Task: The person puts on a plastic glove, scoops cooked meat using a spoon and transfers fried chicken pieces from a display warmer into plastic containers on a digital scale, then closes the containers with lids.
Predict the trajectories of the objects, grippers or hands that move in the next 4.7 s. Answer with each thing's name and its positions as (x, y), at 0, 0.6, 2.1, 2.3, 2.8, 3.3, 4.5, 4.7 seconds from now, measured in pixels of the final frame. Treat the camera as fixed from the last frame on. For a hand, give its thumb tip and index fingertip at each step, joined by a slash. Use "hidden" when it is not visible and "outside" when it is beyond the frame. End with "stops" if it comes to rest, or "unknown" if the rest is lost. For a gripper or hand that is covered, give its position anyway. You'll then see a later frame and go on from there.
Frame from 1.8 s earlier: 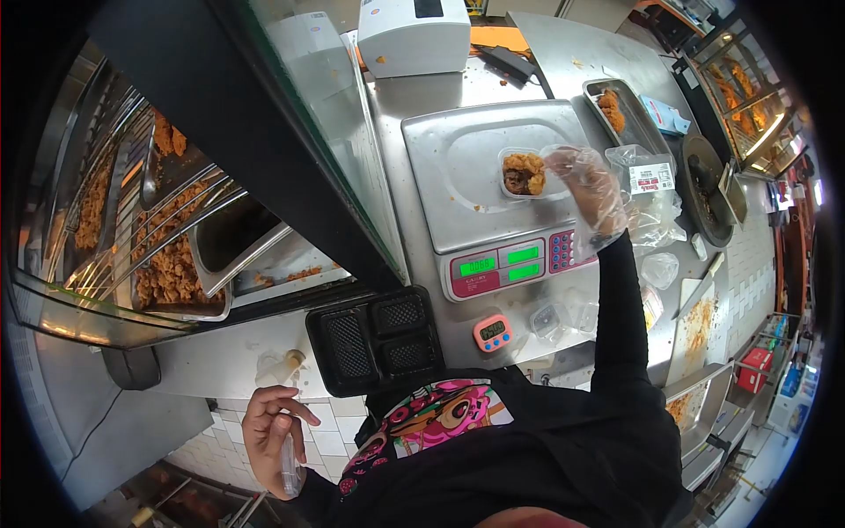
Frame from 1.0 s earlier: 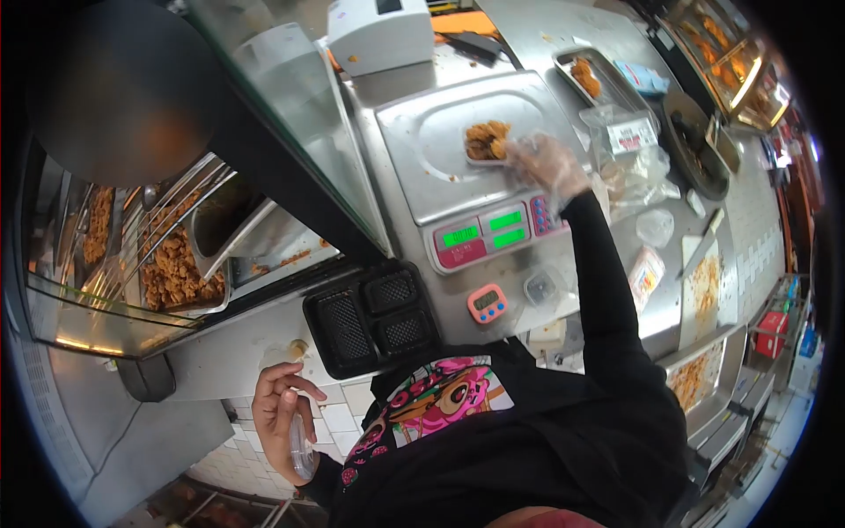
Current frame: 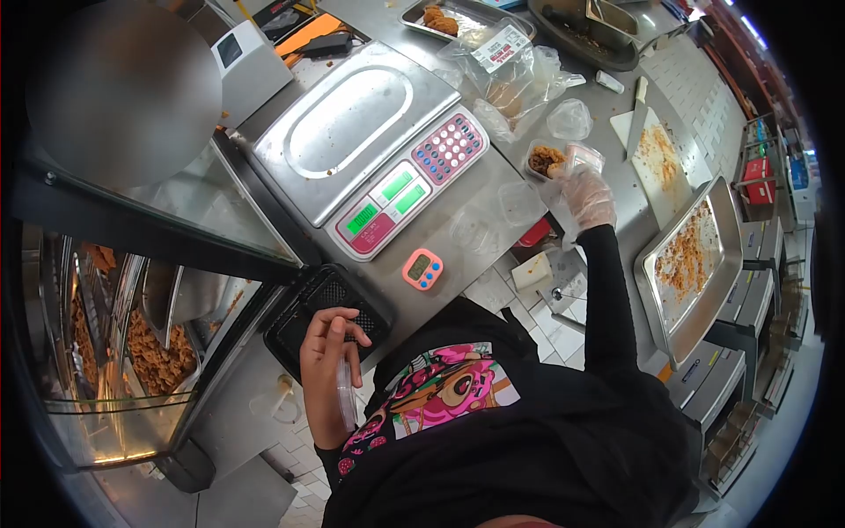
clear plastic lid: (346, 396) (321, 424) (228, 411) (225, 411) (230, 414) (232, 416) (212, 407) (211, 404)
clear plastic lid: (346, 396) (321, 424) (228, 412) (224, 412) (230, 415) (232, 416) (210, 407) (210, 405)
deep steel pan of dark cooked meat: (174, 296) (174, 296) (182, 309) (181, 311) (184, 312) (183, 313) (163, 301) (167, 295)
black long-handled spoon: hidden hidden (167, 314) (169, 318) (174, 327) (180, 337) (260, 216) (345, 121)
scoop of dark cooked meat: hidden hidden hidden hidden hidden hidden (226, 220) (299, 124)
clear disposable plastic glove: (581, 198) (565, 170) (177, 296) (200, 293) (198, 302) (190, 316) (366, 282) (474, 199)
left hand: (335, 318)/(351, 313) (289, 360)/(308, 352) (185, 363)/(185, 354) (183, 365)/(184, 355) (189, 367)/(189, 358) (190, 368)/(189, 358) (167, 357)/(170, 346) (167, 355)/(170, 344)
right hand: (557, 171)/(572, 181) (543, 164)/(546, 162) (168, 297)/(161, 298) (202, 307)/(187, 304) (200, 323)/(190, 314) (188, 333)/(179, 325) (289, 251)/(318, 227) (400, 161)/(406, 145)

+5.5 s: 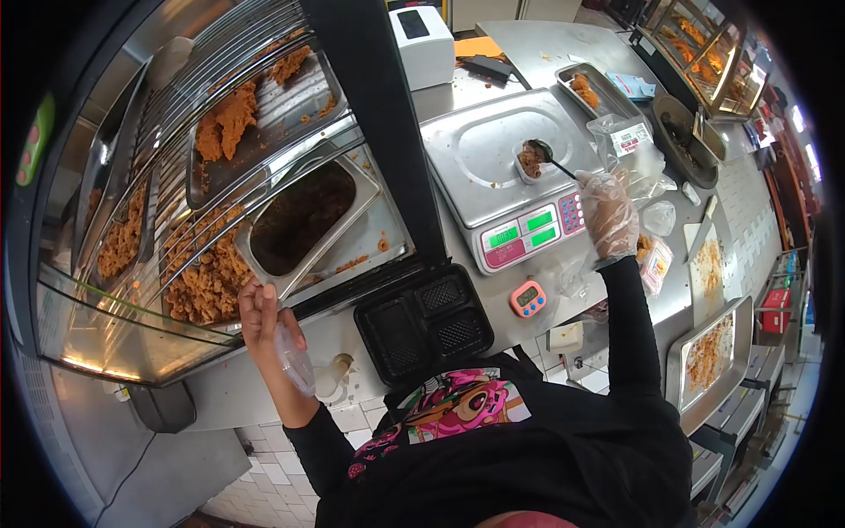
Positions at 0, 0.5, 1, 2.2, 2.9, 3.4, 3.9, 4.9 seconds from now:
clear plastic lid: (294, 359) (312, 372) (298, 326) (267, 475) (262, 463) (286, 437) (358, 453) (363, 427)
clear plastic lid: (293, 359) (311, 372) (298, 327) (267, 475) (261, 463) (285, 437) (357, 453) (362, 427)
deep steel pan of dark cooked meat: (304, 216) (313, 228) (285, 212) (296, 206) stops
handful of fried chicken pieces: hidden hidden hidden (200, 255) (221, 297) (535, 221) (546, 158) (538, 158)
clear disposable plastic glove: (609, 215) (643, 252) (307, 254) (203, 246) (242, 312) (578, 285) (589, 175) (590, 152)
left hand: (263, 289)/(264, 277) (280, 303)/(276, 289) (254, 270)/(256, 254) (231, 439)/(238, 427) (230, 424)/(239, 414) (257, 378)/(268, 367) (320, 391)/(328, 379) (325, 362)/(333, 352)
right hand: (586, 189)/(580, 179) (606, 217)/(601, 206) (270, 238)/(248, 231) (195, 260)/(190, 252) (204, 297)/(203, 279) (541, 236)/(521, 180) (549, 165)/(541, 148) (550, 161)/(542, 141)

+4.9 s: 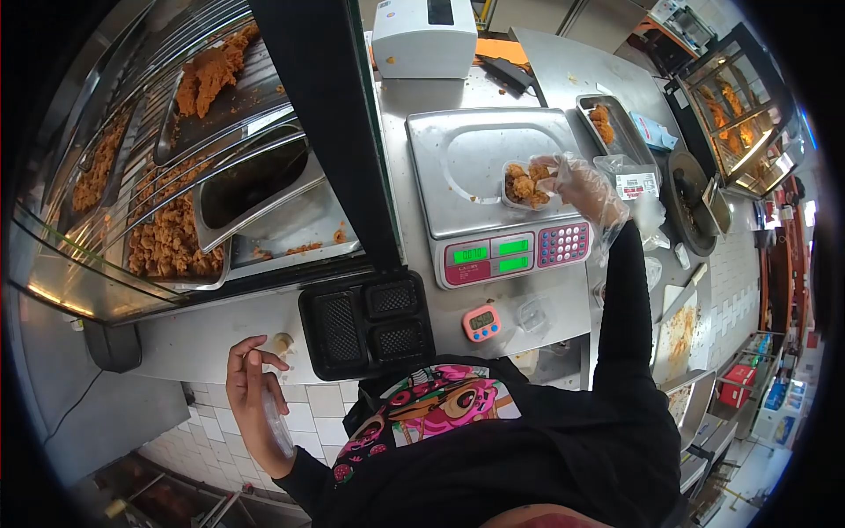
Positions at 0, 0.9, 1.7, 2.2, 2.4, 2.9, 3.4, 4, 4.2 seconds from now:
clear plastic lid: (277, 422) (280, 428) (274, 440) (270, 447) (250, 465) (197, 453) (138, 354) (227, 426) (273, 426)
clear plastic lid: (276, 422) (279, 428) (273, 440) (269, 447) (249, 465) (196, 453) (137, 354) (226, 426) (272, 426)
clear disposable plastic glove: (589, 191) (573, 212) (562, 207) (443, 337) (350, 348) (232, 283) (286, 267) (360, 395) (410, 393)
right hand: (543, 189)/(541, 165) (545, 197)/(536, 191) (532, 187)/(525, 177) (385, 362)/(384, 368) (269, 370)/(267, 367) (174, 300)/(175, 281) (251, 266)/(251, 256) (290, 427)/(260, 374) (359, 432)/(315, 386)

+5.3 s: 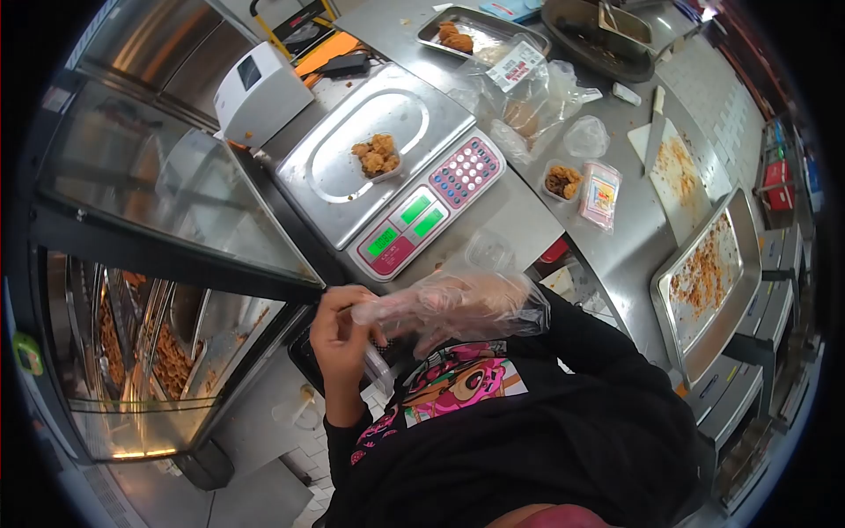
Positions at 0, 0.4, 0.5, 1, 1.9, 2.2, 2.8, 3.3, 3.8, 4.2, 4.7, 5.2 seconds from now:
clear plastic tub of fried chicken pieces: (378, 158) (378, 158) (378, 158) (378, 158) (378, 158) (378, 158) (378, 158) (375, 166) (375, 167) (376, 171) (380, 181) (448, 267)
clear plastic lid: (378, 370) (397, 349) (420, 347) (419, 311) (389, 313) (379, 280) (359, 161) (361, 168) (361, 167) (364, 171) (368, 182) (438, 269)
clear plastic lid: (376, 370) (396, 349) (419, 347) (418, 313) (393, 315) (371, 317) (372, 307) (382, 274) (391, 245) (393, 243) (390, 255) (431, 365)
handful of fried chicken pieces: (378, 154) (378, 154) (378, 154) (378, 154) (378, 154) (378, 154) (378, 154) (374, 166) (376, 167) (376, 171) (381, 182) (451, 267)
clear disposable plastic glove: (456, 308) (461, 233) (542, 184) (635, 229) stops
left hand: (374, 310)/(371, 301) (368, 279)/(370, 274) (400, 280)/(404, 278) (405, 298)/(408, 287) (364, 310)/(374, 283) (344, 318)/(360, 290) (347, 261)/(377, 273) (368, 183)/(342, 164) (376, 187)/(346, 168) (377, 188)/(350, 171) (360, 193)/(363, 194) (444, 289)/(422, 251)
right hand: (441, 295)/(381, 313) (530, 205)/(516, 171) (600, 155)/(596, 139) (469, 320)/(448, 242) (416, 337)/(354, 290) (404, 309)/(345, 265) (382, 175)/(342, 145) (385, 180)/(340, 155) (382, 180)/(344, 152) (385, 185)/(348, 152) (389, 204)/(353, 158) (420, 207)/(430, 221)

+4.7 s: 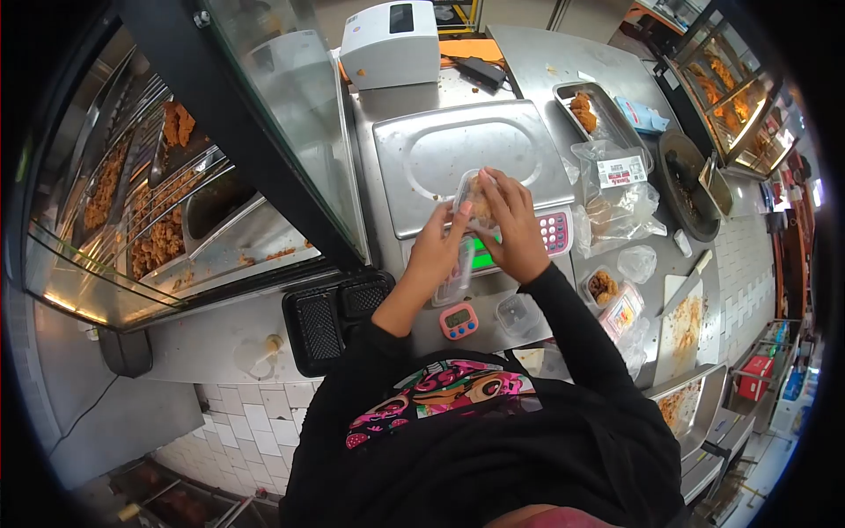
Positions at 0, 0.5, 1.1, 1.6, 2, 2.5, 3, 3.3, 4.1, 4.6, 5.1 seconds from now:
clear plastic tub of fried chicken pieces: (478, 203) (509, 317) (484, 356) (450, 287) (557, 256) (576, 263) (583, 256) (584, 255) (592, 269) (596, 280) (580, 288)
clear plastic lid: (477, 201) (514, 321) (490, 364) (458, 297) (572, 261) (588, 263) (594, 255) (595, 252) (604, 266) (607, 280) (592, 293)
clear plastic lid: (454, 275) (455, 396) (420, 412) (418, 373) (559, 336) (611, 285) (614, 283) (608, 281) (605, 291) (602, 281) (600, 272)
handful of fried chicken pieces: (479, 205) (511, 319) (480, 356) (452, 285) (557, 258) (576, 264) (583, 258) (585, 256) (593, 269) (597, 280) (581, 287)
left hand: (467, 207)/(458, 204) (507, 339)/(500, 294) (474, 375)/(477, 353) (453, 313)/(455, 323) (569, 278)/(561, 273) (583, 267)/(582, 267) (593, 256)/(586, 255) (592, 254)/(590, 257) (598, 270)/(594, 265) (608, 284)/(599, 272) (589, 302)/(586, 287)
right hand: (479, 230)/(484, 174) (546, 269)/(531, 278) (511, 340)/(518, 314) (421, 414)/(458, 374) (559, 350)/(567, 318) (606, 301)/(612, 280) (604, 299)/(624, 272) (600, 301)/(619, 272) (588, 305)/(616, 276) (582, 298)/(612, 272) (583, 287)/(608, 269)

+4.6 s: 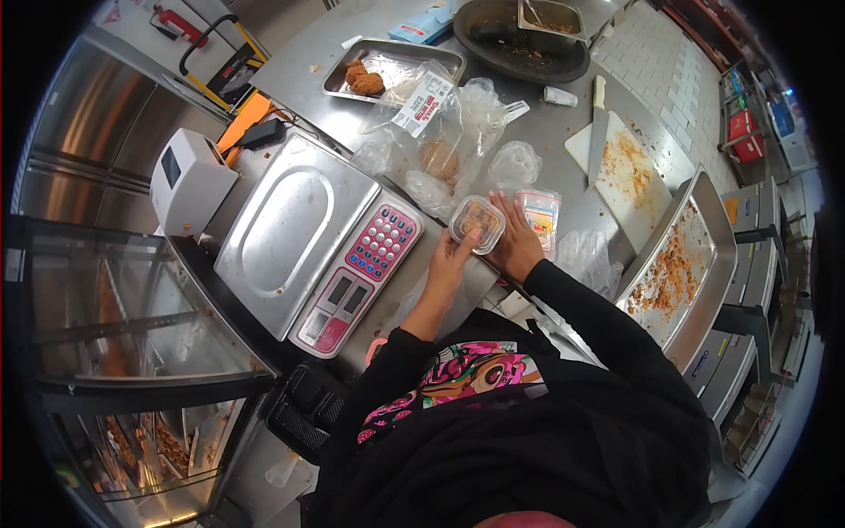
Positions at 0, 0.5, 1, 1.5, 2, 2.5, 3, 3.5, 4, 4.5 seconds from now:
clear plastic tub of chicken and dark meat: (485, 220) (477, 212) (528, 328) (643, 506) (671, 502) (728, 433) (754, 345) (761, 220) hidden hidden
clear plastic tub of fried chicken pieces: (477, 224) (450, 267) (425, 349) (633, 507) (671, 507) (730, 441) (767, 341) (769, 231) (752, 148) (733, 93)
clear plastic lid: (477, 223) (450, 265) (424, 347) (634, 506) (671, 506) (730, 441) (767, 341) (769, 231) (752, 148) (732, 93)
clear plastic lid: (486, 219) (477, 211) (529, 336) (646, 513) (675, 506) (733, 435) (760, 346) (768, 221) hidden hidden
handful of fried chicken pieces: (477, 224) (450, 265) (428, 348) (632, 508) (671, 507) (730, 442) (767, 342) (769, 232) (753, 149) (733, 93)
left hand: (474, 231)/(468, 219) (446, 281)/(445, 259) (414, 369)/(422, 331) (633, 518)/(649, 484) (676, 509)/(678, 488) (732, 444)/(732, 427) (774, 344)/(762, 333) (774, 234)/(763, 222) (756, 147)/(746, 147) (736, 91)/(728, 95)
right hand: (479, 249)/(486, 203) (474, 237)/(481, 203) (513, 359)/(544, 322) (625, 518)/(656, 518) (676, 512)/(684, 497) (746, 425)/(736, 430) (768, 332)/(759, 334) (774, 211)/(763, 214) (747, 146)/(742, 137) (724, 83)/(720, 95)

